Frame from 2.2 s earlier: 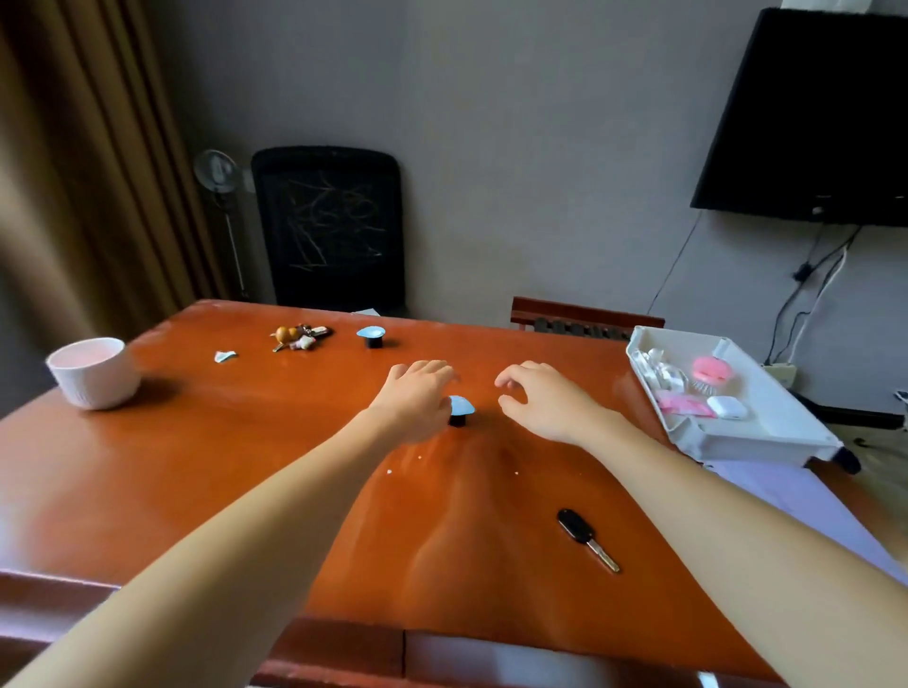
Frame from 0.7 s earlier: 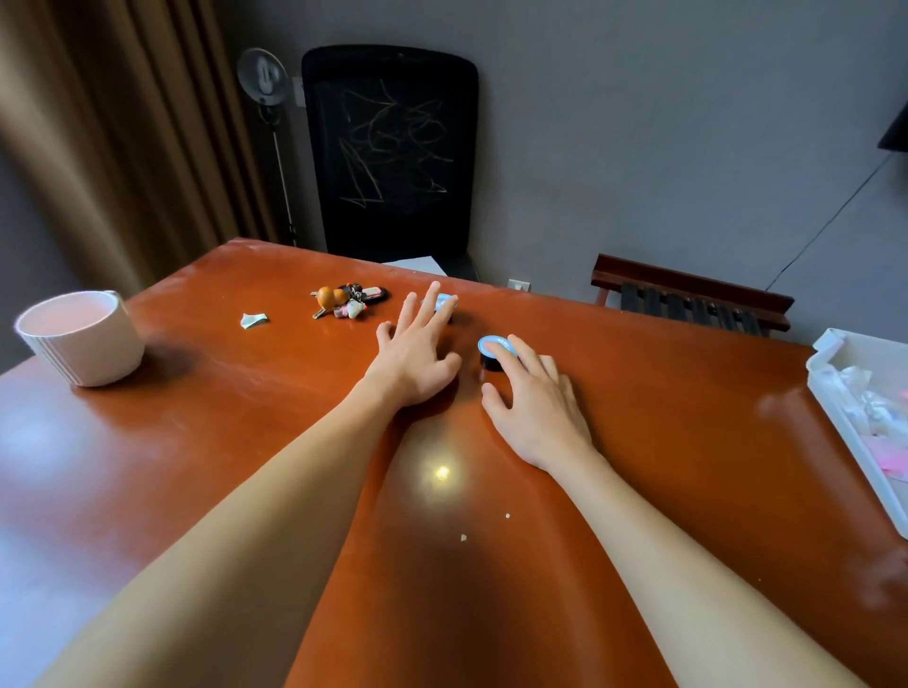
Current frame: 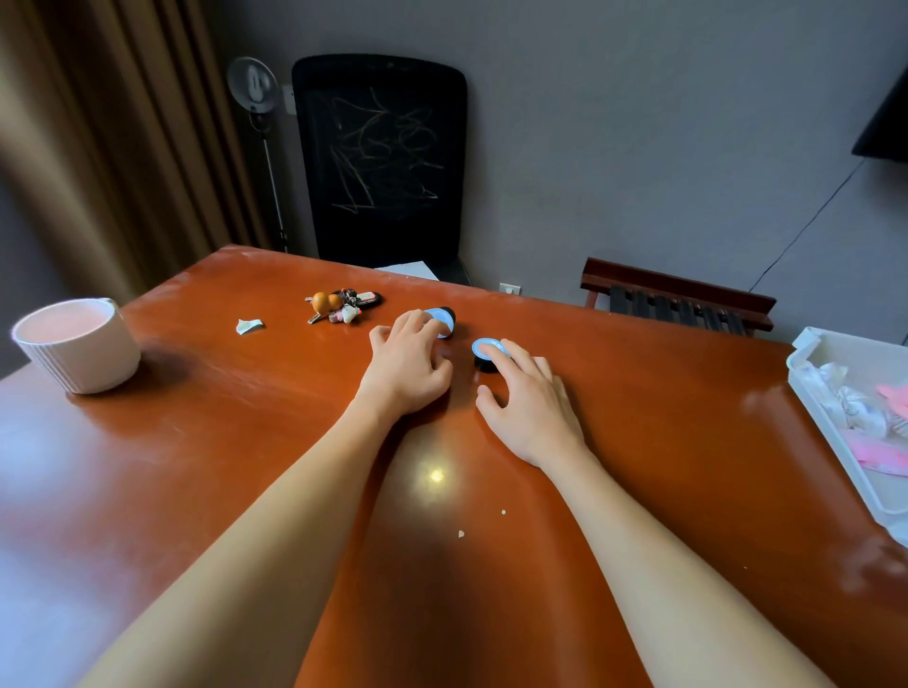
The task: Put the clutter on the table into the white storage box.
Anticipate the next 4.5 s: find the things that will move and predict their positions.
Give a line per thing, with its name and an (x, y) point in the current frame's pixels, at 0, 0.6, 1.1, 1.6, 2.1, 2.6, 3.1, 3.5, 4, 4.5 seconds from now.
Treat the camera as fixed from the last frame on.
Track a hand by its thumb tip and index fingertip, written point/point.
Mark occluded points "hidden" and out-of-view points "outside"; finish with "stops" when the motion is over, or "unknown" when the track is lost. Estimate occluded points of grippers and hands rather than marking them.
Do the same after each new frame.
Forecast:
small black pod with blue lid: (441, 321) (454, 323) (460, 338) (477, 363) (544, 399) (731, 411) outside outside outside outside
small black pod with blue lid: (487, 353) (486, 354) (496, 362) (504, 377) (612, 385) (863, 401) outside outside outside outside
left hand: (441, 357)/(444, 332) (448, 356)/(454, 323) (449, 364)/(457, 339) (457, 365)/(480, 353) (554, 414)/(560, 389) (734, 431)/(728, 416) outside outside outside outside
right hand: (484, 384)/(487, 342) (484, 383)/(489, 341) (490, 377)/(494, 353) (494, 381)/(502, 372) (600, 393)/(610, 378) (846, 428)/(845, 401) outside outside outside outside

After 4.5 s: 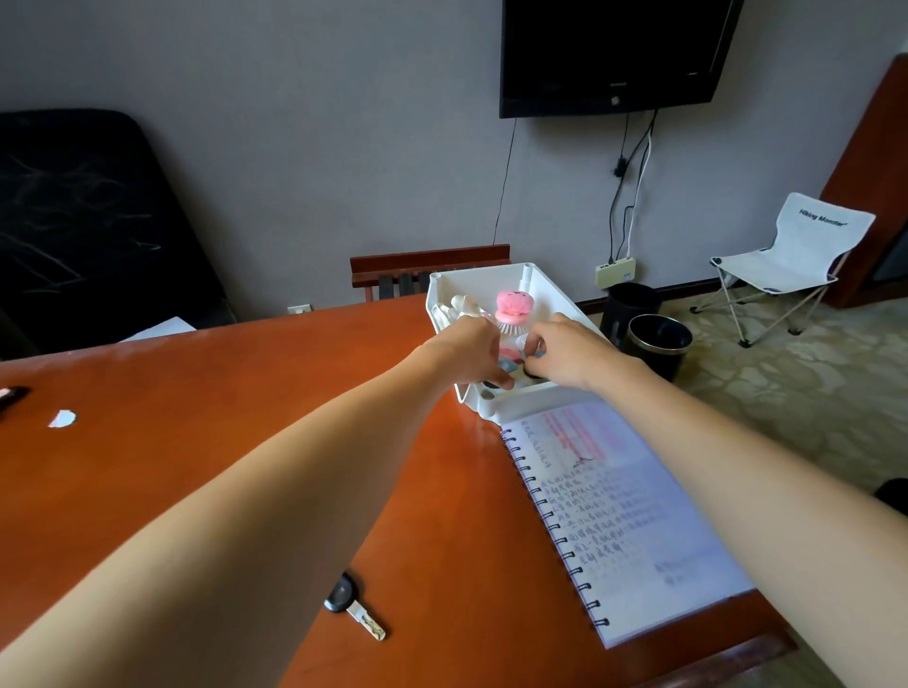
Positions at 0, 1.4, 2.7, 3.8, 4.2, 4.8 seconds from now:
white paper scrap: (62, 418) (62, 418) (62, 418) (43, 445) (32, 452) outside
left hand: (514, 383)/(492, 366) (343, 392)/(351, 385) outside outside outside outside
right hand: (531, 361)/(526, 356) (433, 359)/(421, 382) outside outside outside outside

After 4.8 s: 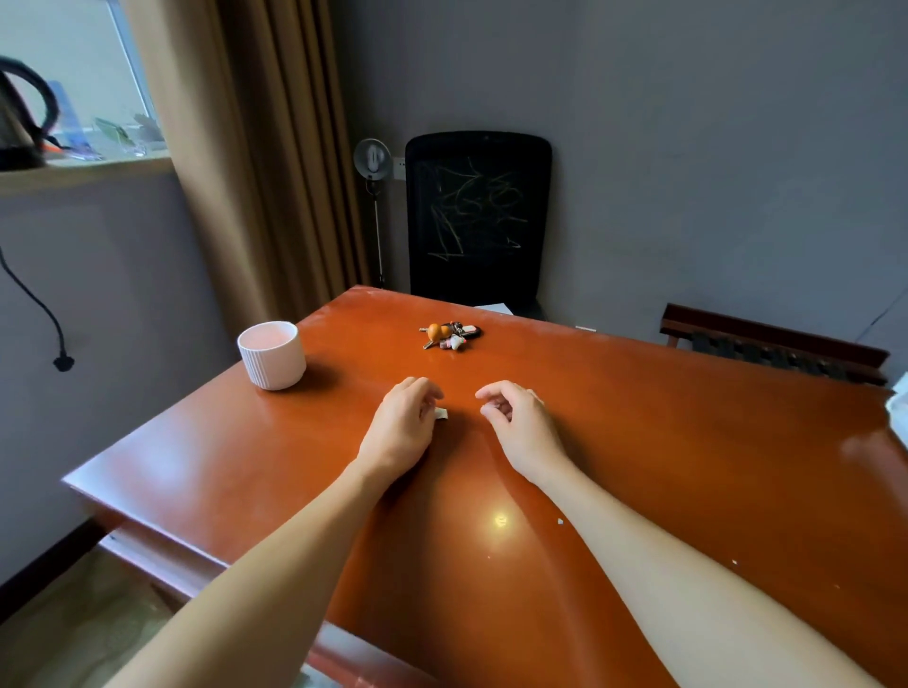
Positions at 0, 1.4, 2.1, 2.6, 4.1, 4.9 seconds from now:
white paper scrap: (440, 413) (474, 442) (406, 416) (322, 442) outside outside
white paper scrap: (498, 406) (486, 438) (395, 439) (333, 440) outside outside
left hand: (427, 404)/(443, 400) (479, 449)/(477, 434) (389, 421)/(397, 412) (306, 449)/(301, 443) outside outside
right hand: (489, 407)/(477, 398) (488, 441)/(491, 421) (446, 416)/(436, 408) (322, 444)/(318, 437) outside outside

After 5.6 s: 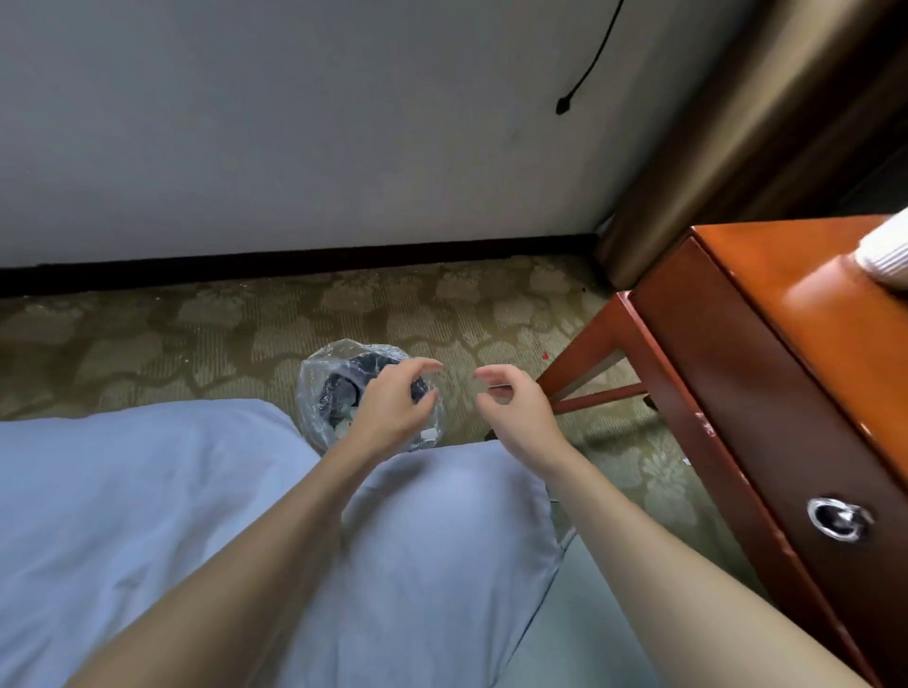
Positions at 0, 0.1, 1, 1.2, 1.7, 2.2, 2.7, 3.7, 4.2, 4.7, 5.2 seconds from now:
left hand: (435, 392)/(444, 367) (459, 396)/(466, 369) outside outside outside outside outside outside outside outside outside
right hand: (486, 398)/(479, 374) (507, 407)/(501, 379) outside outside outside outside outside outside outside outside outside

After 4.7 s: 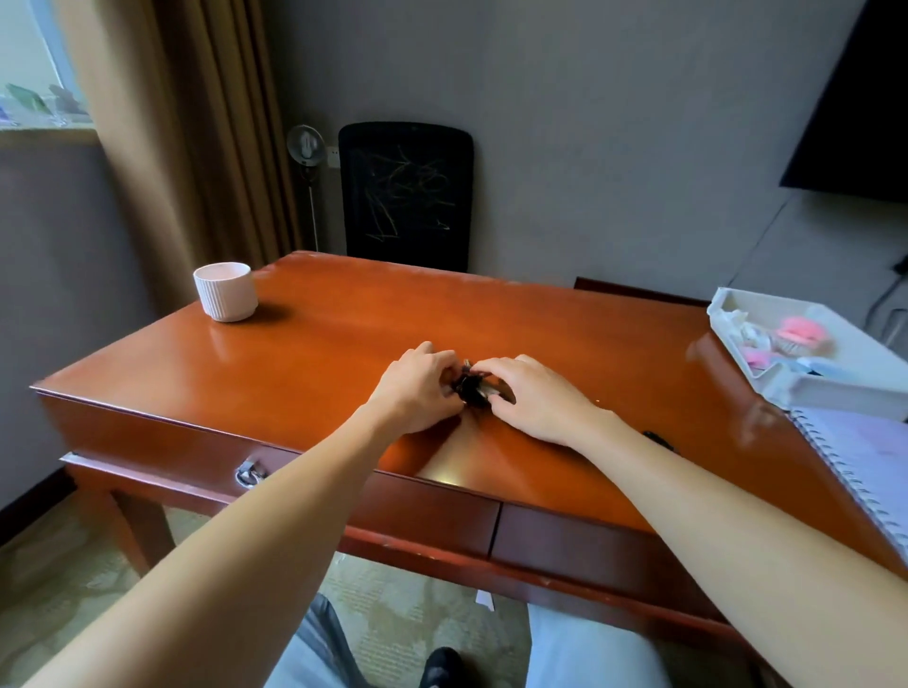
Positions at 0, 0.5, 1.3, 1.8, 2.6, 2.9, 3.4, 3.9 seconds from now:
key bunch with gourd charm: (468, 386) (540, 411) (618, 380) (675, 328) (730, 309) (743, 313) (803, 316) (834, 361)
single key with black head: (658, 441) (663, 425) (671, 398) (737, 346) (769, 364) (762, 370) stops
left hand: (459, 397)/(456, 380) (525, 419)/(521, 403) (615, 384)/(609, 366) (675, 318)/(669, 310) (726, 303)/(725, 296) (740, 301)/(742, 294) (800, 308)/(806, 299) (810, 342)/(812, 331)
right hand: (489, 392)/(471, 362) (608, 430)/(605, 399) (676, 396)/(662, 392) (748, 321)/(726, 316) (774, 356)/(761, 349) (784, 325)/(773, 309) (812, 307)/(802, 299) (848, 345)/(834, 339)

